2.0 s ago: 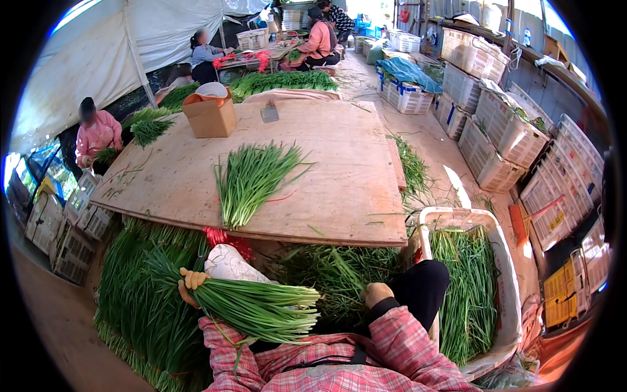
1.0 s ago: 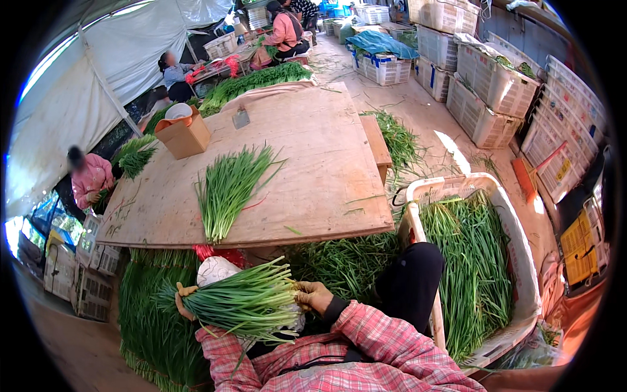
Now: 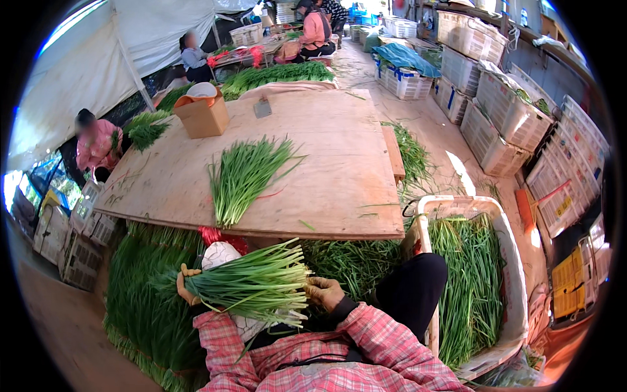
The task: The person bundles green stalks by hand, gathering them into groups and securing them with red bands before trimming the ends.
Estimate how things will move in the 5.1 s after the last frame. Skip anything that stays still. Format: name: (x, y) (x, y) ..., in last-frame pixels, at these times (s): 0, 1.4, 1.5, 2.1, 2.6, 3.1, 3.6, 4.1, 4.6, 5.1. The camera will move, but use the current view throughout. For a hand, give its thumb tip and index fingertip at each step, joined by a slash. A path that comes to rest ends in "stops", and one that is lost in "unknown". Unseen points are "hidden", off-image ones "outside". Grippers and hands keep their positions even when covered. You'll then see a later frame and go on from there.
left hand: (180, 271)/(184, 267) (179, 276)/(181, 268) (178, 276)/(180, 267) (180, 273)/(182, 262) (191, 265)/(196, 255) (187, 270)/(190, 262) (182, 274)/(184, 265) stops
right hand: (304, 288)/(301, 284) (408, 248)/(400, 251) (413, 245)/(405, 247) (370, 223)/(360, 228) (259, 273)/(260, 278) (304, 294)/(305, 301) (313, 295)/(310, 287) (326, 301)/(324, 289) (320, 282)/(319, 279) (406, 255)/(401, 256)

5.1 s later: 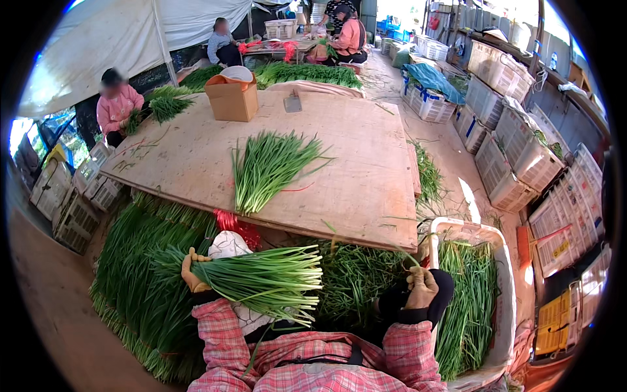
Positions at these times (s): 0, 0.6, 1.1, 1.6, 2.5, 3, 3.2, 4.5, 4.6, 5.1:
right hand: (418, 268)/(413, 269) (315, 301)/(323, 274) (346, 256)/(346, 256) (275, 265)/(280, 245) (333, 280)/(336, 267) (306, 277)/(302, 273) (316, 283)/(312, 279) (317, 273)/(316, 272) (336, 267)/(334, 267) (324, 297)/(329, 295)

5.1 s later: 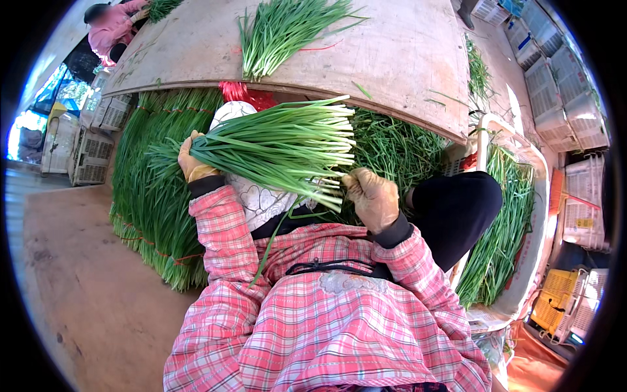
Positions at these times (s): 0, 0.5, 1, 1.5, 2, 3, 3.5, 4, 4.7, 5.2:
bunch of green chives: (266, 146) (264, 132) (266, 137) (265, 131) (268, 134) (258, 122) (256, 122) (256, 127) (259, 137) (269, 138)
left hand: (185, 139)/(193, 132) (193, 136)/(200, 131) (189, 138)/(196, 131) (191, 137)/(198, 130) (190, 139)/(199, 132) (204, 143)/(209, 140) (189, 150)/(198, 139) (192, 147)/(200, 137) (202, 147)/(211, 139) (206, 139)/(212, 134)
right hand: (352, 182)/(358, 179) (356, 175)/(361, 149) (351, 165)/(344, 161) (339, 161)/(336, 153) (421, 166)/(419, 170) (390, 177)/(391, 173) (395, 161)/(393, 158) (371, 138)/(362, 138) (331, 163)/(325, 153) (352, 164)/(347, 159)

